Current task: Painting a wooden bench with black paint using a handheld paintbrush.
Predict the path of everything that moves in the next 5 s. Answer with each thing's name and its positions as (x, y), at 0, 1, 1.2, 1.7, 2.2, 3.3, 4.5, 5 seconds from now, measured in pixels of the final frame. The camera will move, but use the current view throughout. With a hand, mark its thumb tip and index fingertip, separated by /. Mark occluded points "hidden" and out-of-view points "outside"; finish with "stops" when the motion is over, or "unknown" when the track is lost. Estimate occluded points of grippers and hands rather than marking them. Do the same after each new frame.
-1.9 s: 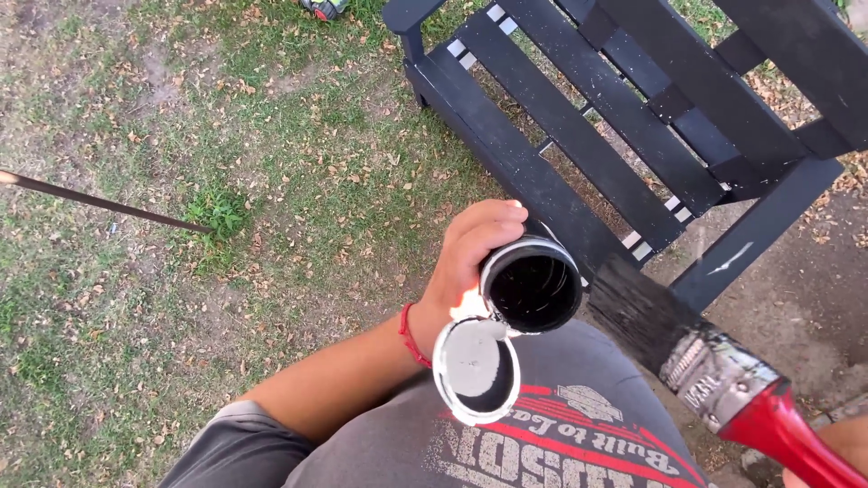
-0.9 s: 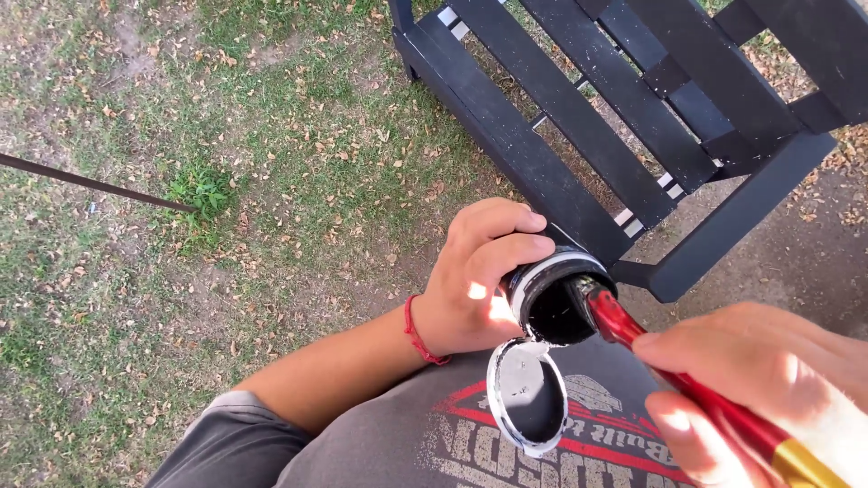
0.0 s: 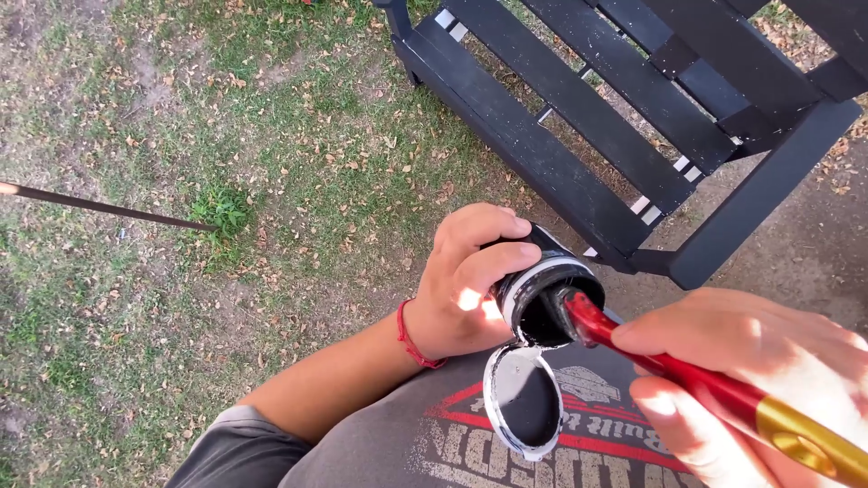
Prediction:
paint jar with white flip lid: (548, 291) (528, 235) (516, 209) (567, 72) outside outside outside outside
red-handled paintbrush: (665, 363) (671, 268) (714, 220) (754, 66) outside outside outside outside
left hand: (551, 290)/(530, 255) (536, 237)/(520, 185) (527, 235)/(512, 154) (563, 93)/(558, 26) outside outside outside outside
right hand: (644, 379)/(623, 327) (777, 324)/(750, 259) (859, 216)/(799, 200) outside/(806, 47) outside outside outside outside

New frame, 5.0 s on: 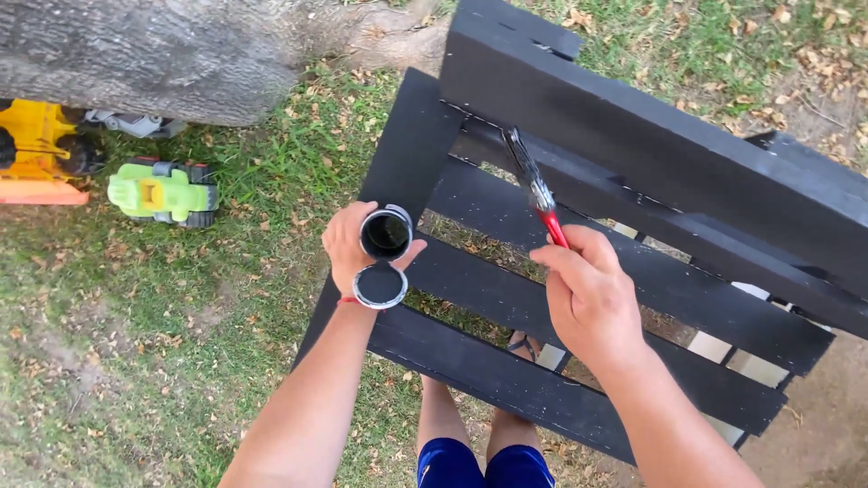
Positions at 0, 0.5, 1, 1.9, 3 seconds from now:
red-handled paintbrush: (548, 214) (540, 150) (502, 129) (489, 127) (631, 185)
right hand: (557, 261)/(531, 254) (555, 207)/(518, 184) (520, 200)/(492, 152) (516, 195)/(485, 147) (633, 255)/(623, 206)

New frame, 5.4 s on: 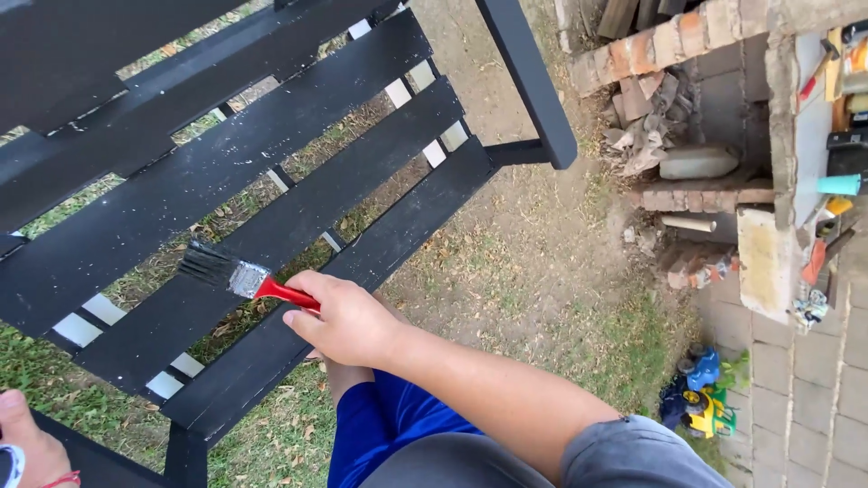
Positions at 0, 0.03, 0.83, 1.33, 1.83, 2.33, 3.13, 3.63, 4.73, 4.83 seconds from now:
red-handled paintbrush: (264, 287) (259, 290) outside outside (23, 118) outside (210, 64) outside outside outside
right hand: (289, 314)/(289, 309) (292, 315)/(291, 309) outside outside (74, 152)/(71, 172) (19, 210)/(22, 219) (217, 97)/(209, 117) (23, 221)/(25, 238) outside outside

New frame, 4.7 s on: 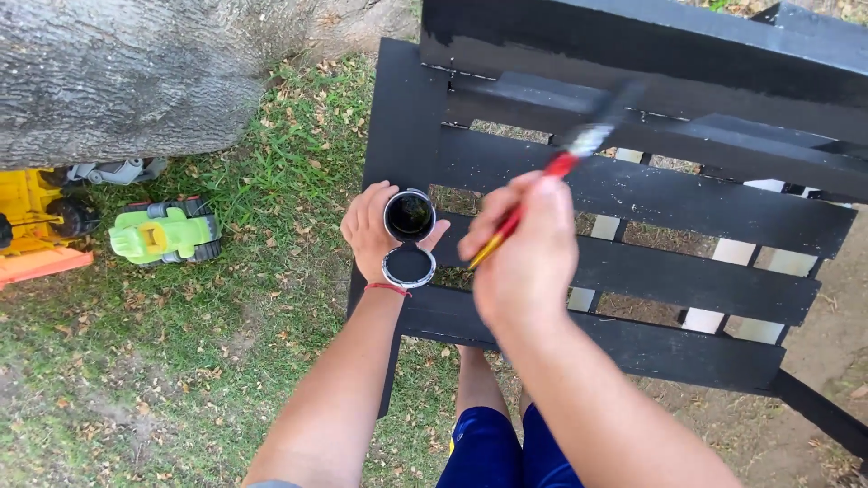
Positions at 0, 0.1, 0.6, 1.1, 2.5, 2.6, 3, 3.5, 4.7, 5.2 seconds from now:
paint jar with white flip lid: (410, 216) (410, 215) (392, 222) (411, 213) stops
red-handled paintbrush: (562, 163) (629, 140) (399, 113) (484, 139) (455, 105) (463, 118) (457, 107) (462, 112) (461, 150) (483, 85)
right hand: (541, 180)/(516, 180) (587, 148)/(568, 149) (412, 146)/(389, 157) (506, 155)/(491, 182) (466, 120)/(464, 142) (471, 136)/(469, 156) (472, 122)/(463, 141) (473, 129)/(461, 154) (474, 157)/(453, 181) (497, 100)/(499, 132)

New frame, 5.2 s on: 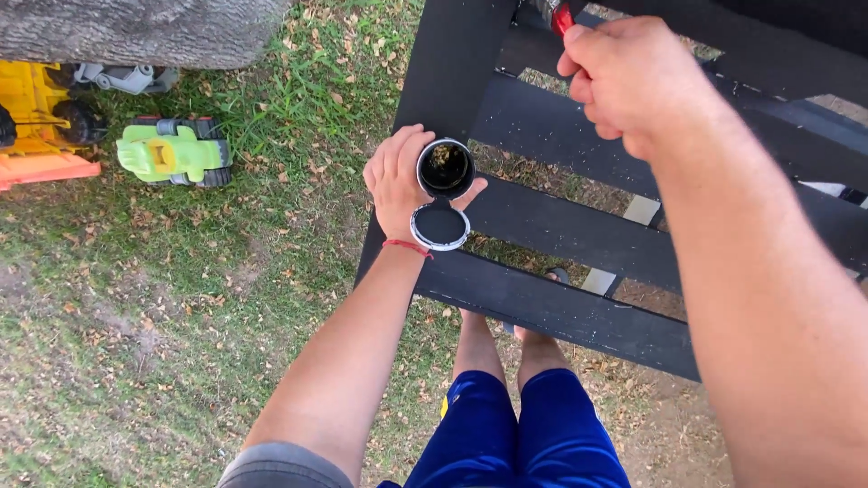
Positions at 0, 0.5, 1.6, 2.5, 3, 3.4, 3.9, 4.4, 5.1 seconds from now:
red-handled paintbrush: (563, 19) (550, 93) (585, 54) (592, 138) (771, 193) (614, 60) (835, 141) (541, 88) (705, 91)
right hand: (575, 41)/(570, 82) (561, 116)/(544, 142) (602, 57)/(566, 92) (595, 156)/(575, 187) (743, 213)/(733, 226) (584, 88)/(584, 119) (779, 175)/(791, 188) (536, 105)/(542, 139) (669, 99)/(656, 122)

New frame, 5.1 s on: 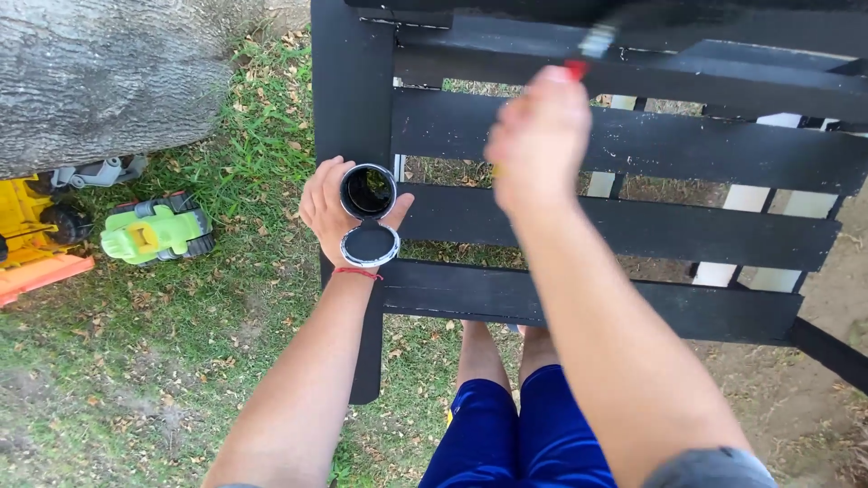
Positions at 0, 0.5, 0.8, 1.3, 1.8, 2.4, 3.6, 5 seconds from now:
red-handled paintbrush: (578, 66) (512, 63) (557, 122) (565, 138) (559, 116) (528, 116) (655, 85) outside
right hand: (550, 82)/(545, 105) (513, 86)/(523, 108) (554, 138)/(555, 160) (556, 156)/(553, 182) (556, 132)/(550, 135) (534, 124)/(531, 139) (656, 101)/(645, 136) (834, 135)/(816, 115)

